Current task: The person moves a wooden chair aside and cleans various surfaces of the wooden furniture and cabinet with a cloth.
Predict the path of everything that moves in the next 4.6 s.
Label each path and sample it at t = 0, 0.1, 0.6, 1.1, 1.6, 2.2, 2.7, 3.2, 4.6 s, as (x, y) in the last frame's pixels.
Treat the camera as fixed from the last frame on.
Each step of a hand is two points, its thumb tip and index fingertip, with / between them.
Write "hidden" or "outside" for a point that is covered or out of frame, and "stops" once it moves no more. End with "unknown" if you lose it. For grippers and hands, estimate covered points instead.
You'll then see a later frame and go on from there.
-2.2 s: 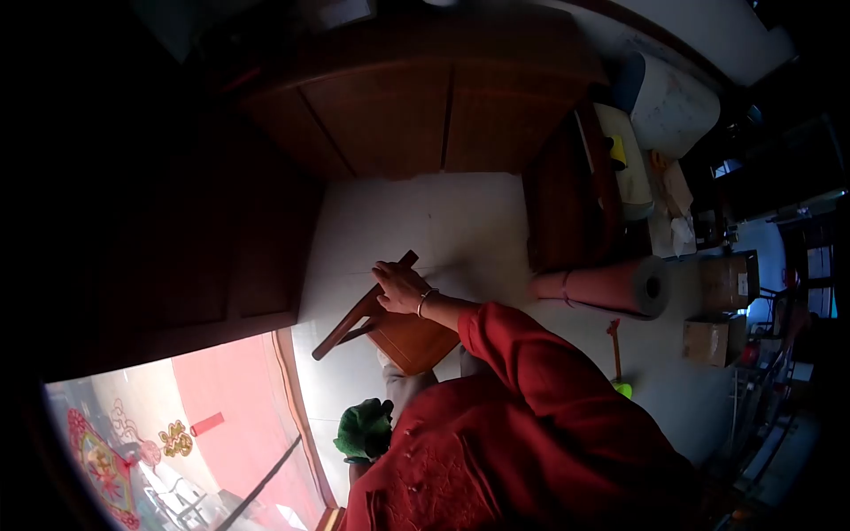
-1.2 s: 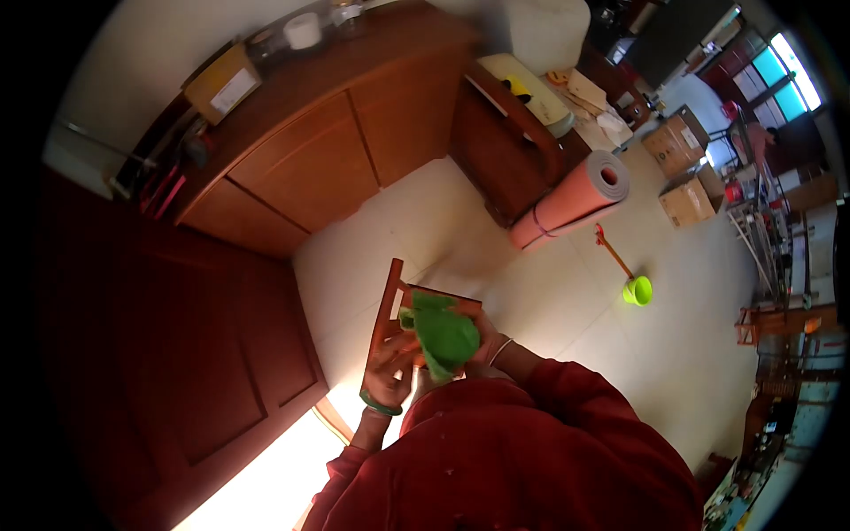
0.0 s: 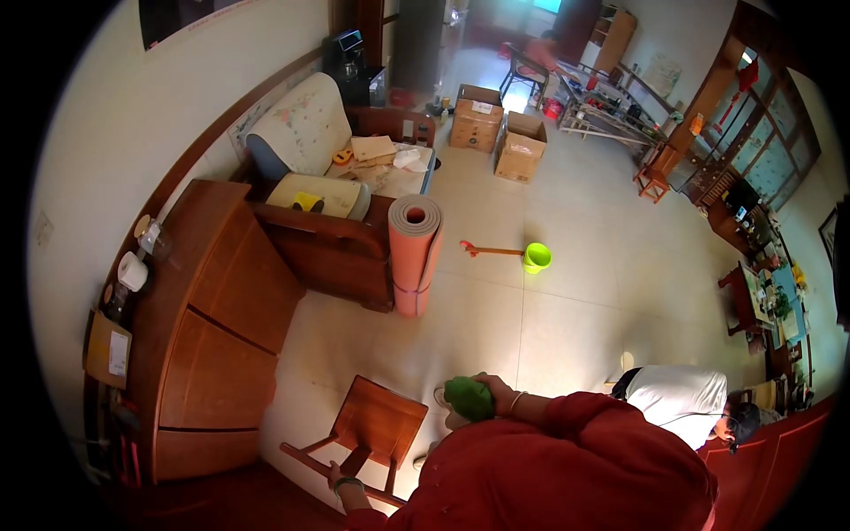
small wooden chair: (371, 427) (371, 426) (364, 433) (365, 436) (360, 434) (357, 417) (337, 411) (247, 355) (391, 347)
green cleaning cloth: (469, 397) (467, 395) (466, 395) (459, 401) (450, 391) (421, 306) (390, 284) (359, 285) (418, 305)
left hand: (331, 457)/(337, 467) (330, 457)/(339, 466) (328, 467)/(338, 472) (335, 469)/(335, 474) (337, 472)/(333, 477) (352, 472)/(330, 499) (328, 441)/(312, 457) (281, 343)/(280, 355) (355, 300)/(360, 289)
right hand: (472, 376)/(461, 385) (472, 375)/(460, 383) (470, 376)/(460, 385) (462, 375)/(450, 388) (447, 369)/(437, 379) (415, 290)/(410, 300) (390, 270)/(383, 279) (368, 273)/(362, 279) (430, 302)/(422, 299)

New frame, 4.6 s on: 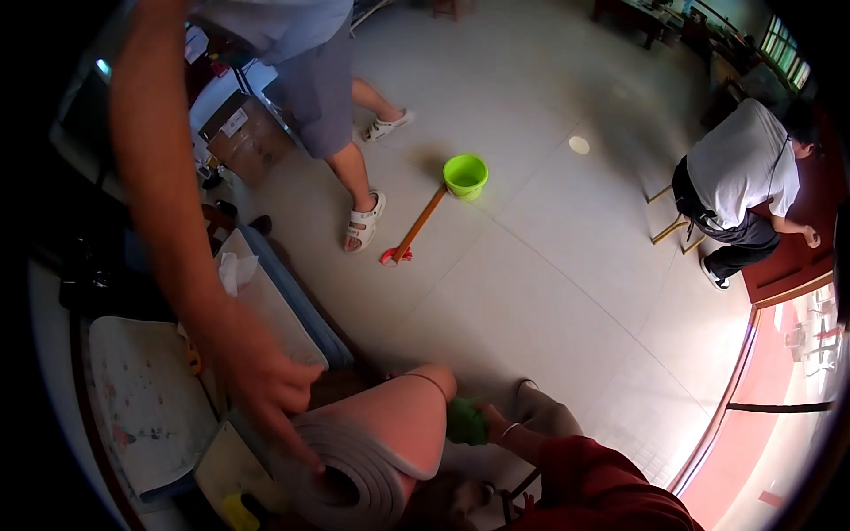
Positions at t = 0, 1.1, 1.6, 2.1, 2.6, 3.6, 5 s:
green cleaning cloth: (465, 421) (423, 448) (458, 468) outside outside outside outside
left hand: (409, 489)/(393, 471) (436, 495)/(425, 489) outside outside outside outside outside
right hand: (471, 401)/(458, 406) (421, 430)/(411, 434) (451, 453)/(443, 458) outside outside (460, 475)/(455, 469) (472, 457)/(473, 452)

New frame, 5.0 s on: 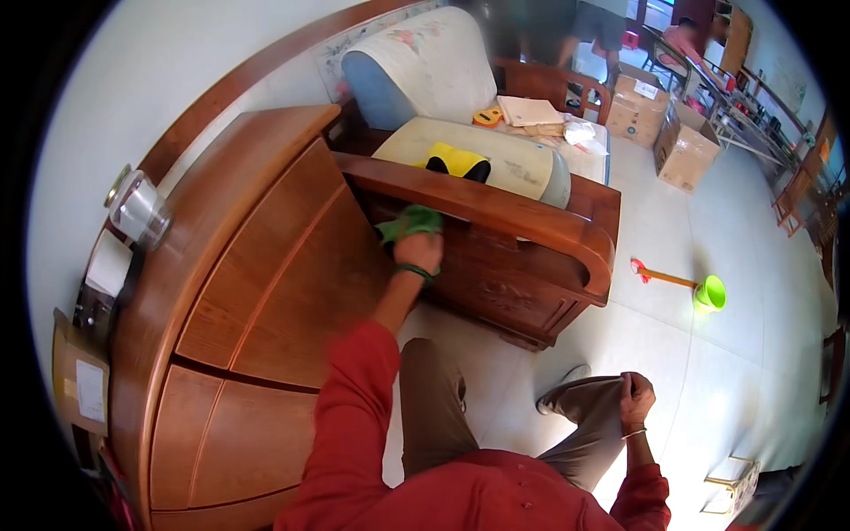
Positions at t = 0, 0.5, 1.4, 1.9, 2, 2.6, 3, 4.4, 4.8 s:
green cleaning cloth: (412, 223) (404, 236) (544, 285) (429, 234) (436, 244) (539, 269) (542, 286) (576, 303) (581, 312)
left hand: (436, 230)/(427, 239) (407, 221)/(398, 238) (568, 296)/(561, 286) (453, 252)/(441, 258) (473, 257)/(462, 260) (567, 293)/(553, 293) (544, 301)/(530, 287) (589, 315)/(587, 293) (595, 333)/(602, 308)
right hand: (629, 376)/(627, 376) (631, 382)/(630, 383) (592, 372)/(593, 373) (619, 382)/(619, 383) (618, 379)/(618, 380) (614, 380)/(614, 381) (617, 385)/(617, 384) stops

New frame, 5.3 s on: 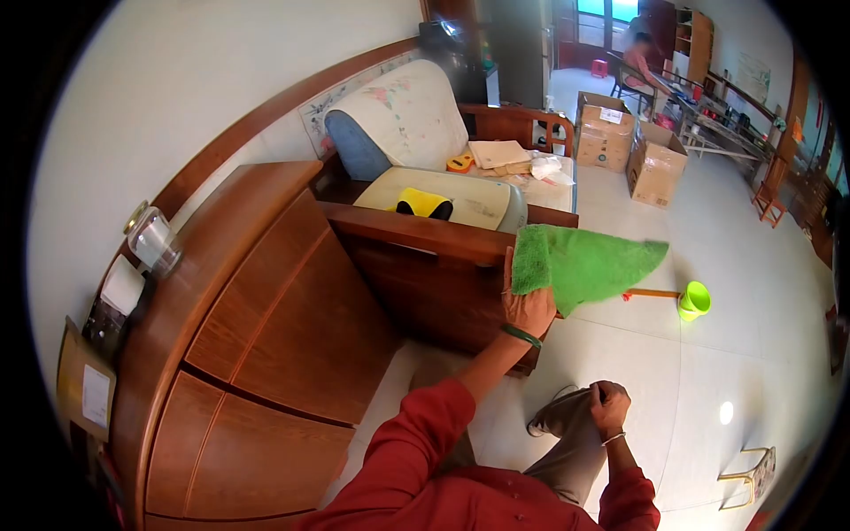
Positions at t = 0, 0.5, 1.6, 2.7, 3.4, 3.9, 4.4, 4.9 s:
green cleaning cloth: (574, 263) (533, 264) (421, 229) (535, 296) (556, 403) (575, 378) (573, 281) (561, 224)
left hand: (553, 279)/(549, 252) (569, 271)/(565, 253) (424, 241)/(421, 220) (563, 324)/(574, 310) (562, 369)/(565, 375) (514, 239)/(517, 231) (485, 222)/(480, 223) (488, 220)/(485, 221)
right hand: (597, 386)/(597, 388) (587, 377)/(588, 380) (594, 378)/(595, 381) (612, 394)/(611, 396) (573, 404)/(597, 371) (592, 349)/(580, 346) (572, 284)/(571, 267) (564, 238)/(559, 212)

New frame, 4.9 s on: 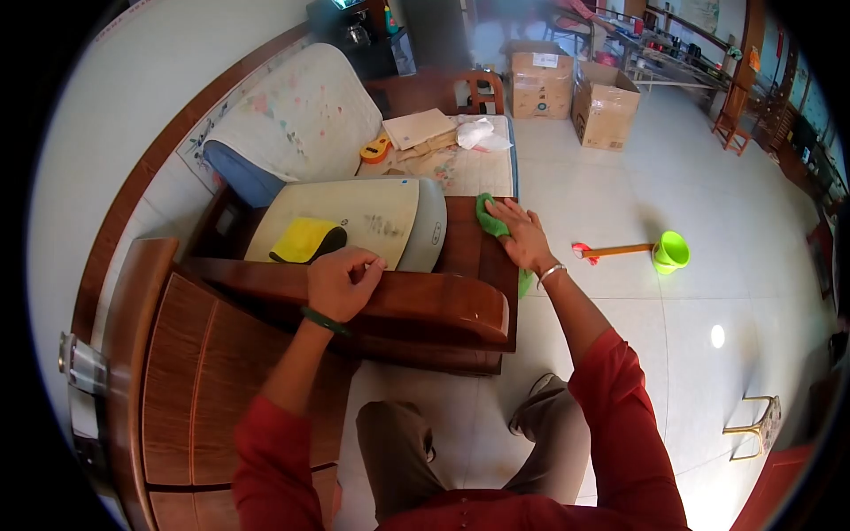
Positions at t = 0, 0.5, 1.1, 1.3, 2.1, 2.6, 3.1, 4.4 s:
green cleaning cloth: (494, 220) (509, 219) (510, 378) (504, 399) (524, 255) (521, 261) (511, 333) (518, 275)
right hand: (502, 238)/(489, 205) (501, 230)/(514, 197) (518, 369)/(505, 368) (520, 373)/(508, 375) (532, 254)/(527, 247) (519, 264)/(510, 261) (505, 334)/(508, 329) (522, 273)/(512, 276)

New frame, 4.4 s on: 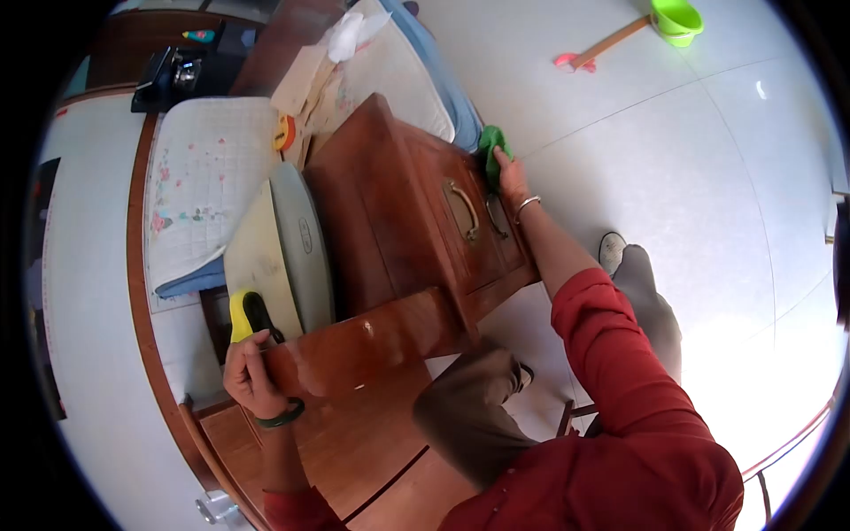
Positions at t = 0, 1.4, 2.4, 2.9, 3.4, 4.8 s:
green cleaning cloth: (493, 151) (516, 185) (505, 180) (540, 268) (525, 188) (558, 296)
right hand: (495, 148)/(489, 156) (527, 179)/(533, 168) (508, 192)/(503, 181) (548, 290)/(545, 285) (539, 179)/(530, 176) (582, 274)/(575, 273)

